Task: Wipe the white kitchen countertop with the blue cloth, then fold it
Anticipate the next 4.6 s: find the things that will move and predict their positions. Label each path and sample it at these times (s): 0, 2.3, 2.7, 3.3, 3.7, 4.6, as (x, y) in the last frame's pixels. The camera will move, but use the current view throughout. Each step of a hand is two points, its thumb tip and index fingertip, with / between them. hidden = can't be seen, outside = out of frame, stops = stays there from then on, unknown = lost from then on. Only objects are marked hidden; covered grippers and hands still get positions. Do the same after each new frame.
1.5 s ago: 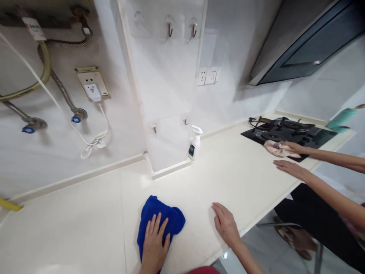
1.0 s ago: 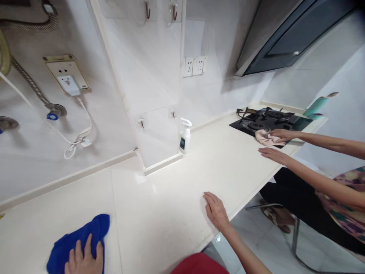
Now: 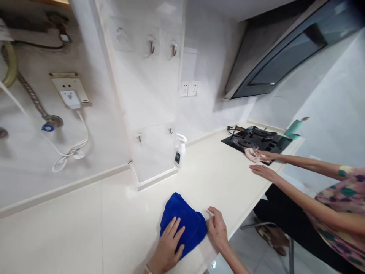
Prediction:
blue cloth: (181, 224) (229, 213) (243, 199) (168, 222) (213, 232) (157, 214)
right hand: (210, 218)/(206, 209) (223, 211)/(219, 197) (236, 194)/(243, 189) (157, 230)/(154, 208) (205, 234)/(196, 216) (147, 217)/(146, 200)

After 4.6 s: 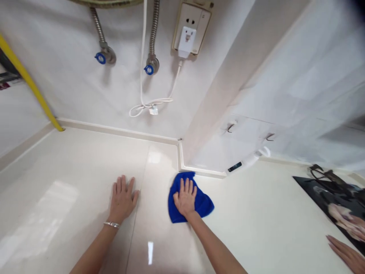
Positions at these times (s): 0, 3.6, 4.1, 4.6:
blue cloth: (187, 199) (209, 212) (203, 207) (140, 176)
right hand: (176, 195)/(181, 181) (218, 224)/(220, 211) (247, 241)/(246, 227) (248, 244)/(244, 229)

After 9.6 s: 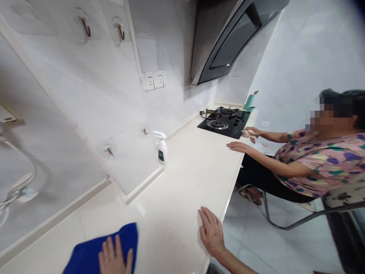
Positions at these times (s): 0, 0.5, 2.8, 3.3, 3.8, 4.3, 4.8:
blue cloth: (106, 253) (168, 241) (100, 217) (112, 248) (169, 242) outside outside
left hand: (127, 254)/(112, 239) (186, 244)/(180, 221) (114, 198)/(111, 192) (130, 228)/(126, 217) (185, 234)/(182, 216) outside/(179, 260) outside

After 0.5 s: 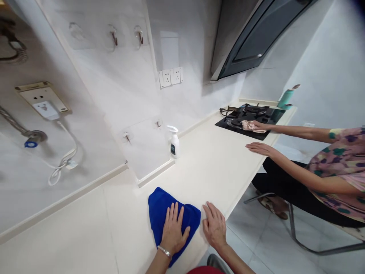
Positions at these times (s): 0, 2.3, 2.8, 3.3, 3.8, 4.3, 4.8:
blue cloth: (171, 221) (119, 191) (126, 216) (172, 222) (161, 254) outside outside
left hand: (187, 228)/(184, 208) (130, 179)/(128, 174) (141, 205)/(138, 195) (188, 220)/(187, 204) (175, 256)/(179, 238) outside (149, 259)/(143, 241)

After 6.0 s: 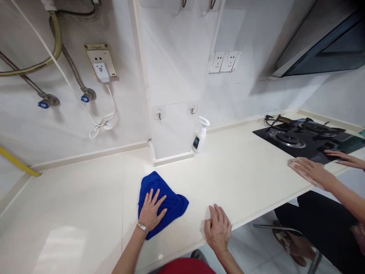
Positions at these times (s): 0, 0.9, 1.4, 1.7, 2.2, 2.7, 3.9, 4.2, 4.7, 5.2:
blue cloth: (160, 203) (176, 215) (175, 213) (174, 211) (178, 183) (170, 199) (171, 212) (171, 212) (167, 202) (170, 207)
left hand: (163, 208)/(166, 195) (174, 219)/(180, 211) (169, 185)/(169, 176) (169, 188)/(171, 181) (159, 165)/(162, 163) (151, 212)/(158, 208) (161, 203)/(164, 202) (158, 198)/(160, 196) (150, 175)/(153, 173) (147, 223)/(153, 222)
right hand: (211, 219)/(210, 207) (213, 217)/(210, 208) (192, 213)/(195, 205) (192, 213)/(195, 209) (199, 183)/(200, 181) (198, 214)/(190, 206) (200, 219)/(198, 218) (200, 221)/(197, 218) (201, 189)/(198, 186) (198, 219)/(192, 218)

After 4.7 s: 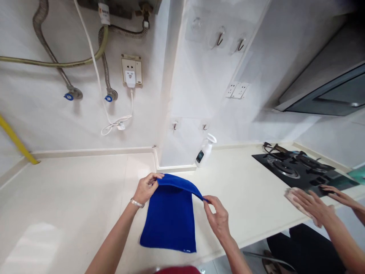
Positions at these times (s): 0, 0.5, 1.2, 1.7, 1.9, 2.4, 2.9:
blue cloth: (171, 212) (171, 218) (171, 219) (170, 223) (168, 222) (169, 210) (171, 209)
left hand: (158, 182)/(161, 180) (145, 232)/(151, 232) (142, 244)/(147, 243) (142, 243)/(148, 243) (143, 236)/(148, 234) (145, 189)/(149, 184) (155, 222)/(157, 203)
right hand: (206, 203)/(203, 200) (198, 236)/(192, 233) (197, 254)/(191, 249) (204, 256)/(198, 254) (203, 248)/(197, 244) (189, 203)/(189, 193) (173, 215)/(169, 202)

